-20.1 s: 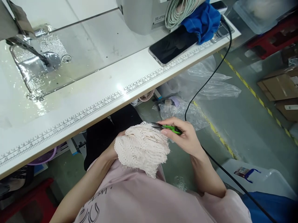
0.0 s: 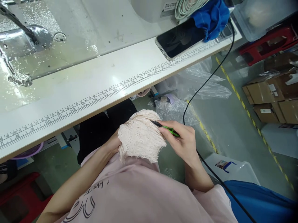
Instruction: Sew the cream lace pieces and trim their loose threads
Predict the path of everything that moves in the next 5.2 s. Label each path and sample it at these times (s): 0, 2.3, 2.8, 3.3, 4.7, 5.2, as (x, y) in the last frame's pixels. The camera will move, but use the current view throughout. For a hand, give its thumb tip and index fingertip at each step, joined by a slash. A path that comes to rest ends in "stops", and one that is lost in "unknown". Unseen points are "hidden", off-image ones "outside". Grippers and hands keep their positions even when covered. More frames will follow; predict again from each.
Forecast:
green thread snips: (167, 128) (160, 129) (166, 124) (164, 131) (162, 129) (164, 132)
left hand: (143, 123)/(151, 119) (138, 127)/(141, 119) unknown
right hand: (161, 129)/(158, 125) (155, 130)/(153, 125) (161, 125)/(158, 119) (159, 132)/(157, 126) (156, 130)/(153, 124) (160, 133)/(157, 128)

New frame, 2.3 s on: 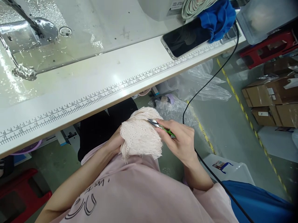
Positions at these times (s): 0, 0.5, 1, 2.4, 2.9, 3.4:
green thread snips: (163, 128) (169, 123) (168, 130) (166, 128) (167, 131) (168, 125)
right hand: (158, 129)/(156, 123) (164, 124)/(161, 118) (163, 130)/(160, 125) (159, 128)/(157, 123) (163, 132)/(160, 127) (163, 126)/(161, 121)

